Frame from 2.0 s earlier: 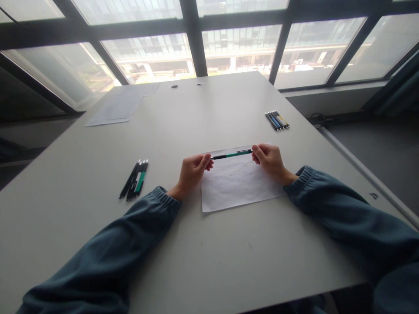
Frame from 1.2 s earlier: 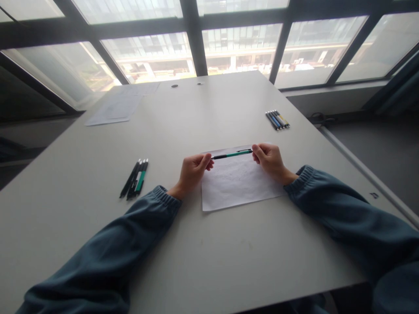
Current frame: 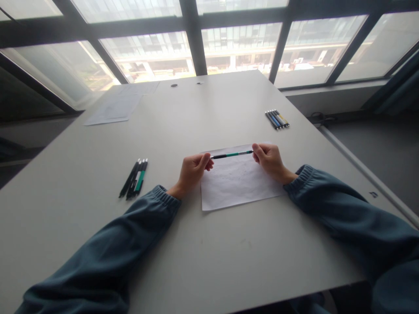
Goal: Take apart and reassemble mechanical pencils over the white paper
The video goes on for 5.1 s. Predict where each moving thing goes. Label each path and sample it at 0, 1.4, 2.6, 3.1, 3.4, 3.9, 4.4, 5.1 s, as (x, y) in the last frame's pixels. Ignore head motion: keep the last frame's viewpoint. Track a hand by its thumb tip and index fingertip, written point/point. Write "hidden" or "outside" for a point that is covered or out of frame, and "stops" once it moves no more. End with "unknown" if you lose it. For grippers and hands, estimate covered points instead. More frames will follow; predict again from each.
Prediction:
left hand: (212, 153)/(213, 166) (212, 154)/(212, 168) (217, 159)/(215, 157) (215, 161)/(214, 163) (214, 161)/(211, 168) (213, 159)/(208, 172) (218, 161)/(214, 151) (215, 158)/(213, 160)
right hand: (252, 143)/(257, 161) (252, 145)/(258, 162) (246, 153)/(245, 154) (246, 154)/(246, 157) (245, 154)/(244, 156) (243, 157)/(243, 156) (246, 152)/(247, 152) (246, 153)/(246, 152)

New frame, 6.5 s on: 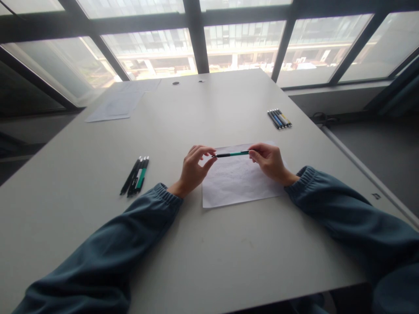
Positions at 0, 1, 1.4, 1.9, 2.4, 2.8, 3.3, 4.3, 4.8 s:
teal and black pencil barrel: (234, 154) (233, 157) (233, 158) (234, 155) (234, 155) (235, 155) (236, 153) (244, 141) (240, 152)
thin dark refill tube: hidden hidden hidden hidden hidden hidden hidden (225, 151) (231, 162)
left hand: (218, 158)/(215, 153) (215, 156)/(217, 153) (216, 157)/(218, 154) (220, 162)/(216, 153) (218, 158)/(215, 162) (216, 157)/(217, 162) (218, 159)/(220, 156) (214, 155)/(214, 156) (220, 163)/(221, 163)

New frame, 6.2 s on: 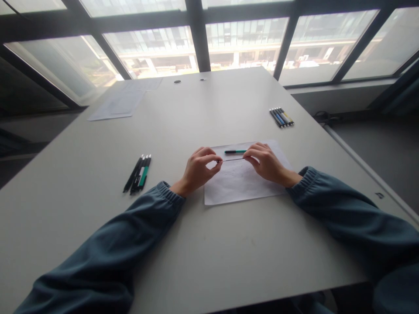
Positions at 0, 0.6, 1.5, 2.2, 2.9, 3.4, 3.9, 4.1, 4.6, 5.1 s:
left hand: (221, 161)/(222, 162) (221, 164)/(224, 164) (216, 161)/(221, 156) (211, 154)/(217, 153) (214, 155)/(218, 155) (220, 162)/(223, 160) (221, 164)/(224, 161) (221, 164)/(224, 163) (220, 163)/(221, 165) (220, 161)/(219, 162)
right hand: (246, 157)/(244, 161) (248, 158)/(245, 162) (249, 157)/(247, 160) (253, 150)/(250, 153) (253, 150)/(250, 154) (257, 146)/(250, 145) (252, 149)/(248, 152) (249, 154)/(246, 156) (247, 159)/(246, 163) (247, 157)/(246, 161)

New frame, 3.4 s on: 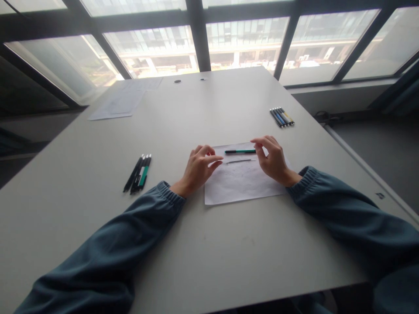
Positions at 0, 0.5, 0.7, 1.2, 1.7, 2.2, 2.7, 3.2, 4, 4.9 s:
right hand: (258, 146)/(250, 145) (253, 149)/(249, 152) (249, 153)/(246, 156) (247, 159)/(246, 163) (247, 157)/(246, 161) (245, 159)/(245, 162) (244, 161)/(243, 164) (242, 165)/(242, 167) (246, 156)/(245, 161) (246, 157)/(244, 162)

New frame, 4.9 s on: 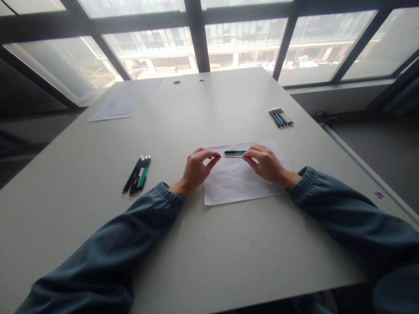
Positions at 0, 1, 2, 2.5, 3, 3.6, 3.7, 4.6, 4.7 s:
teal and black pencil barrel: (236, 152) (236, 152) (236, 152) (236, 152) (239, 152) (239, 155) (239, 155) (250, 143) (249, 143)
thin dark refill tube: (235, 157) (233, 161) (232, 165) (233, 166) (236, 166) (235, 165) (235, 165) (219, 144) (219, 143)
left hand: (219, 158)/(221, 156) (224, 162)/(224, 161) (228, 168)/(227, 166) (226, 167)/(227, 169) (226, 167)/(226, 169) (225, 166)/(226, 168) (225, 166)/(226, 168) (210, 149)/(210, 152) (209, 149)/(210, 152)
right hand: (245, 158)/(244, 162) (244, 161)/(243, 165) (242, 166)/(242, 170) (241, 167)/(241, 172) (249, 152)/(242, 147) (247, 156)/(244, 156) (247, 155)/(244, 156) (255, 147)/(252, 147) (255, 147)/(252, 147)

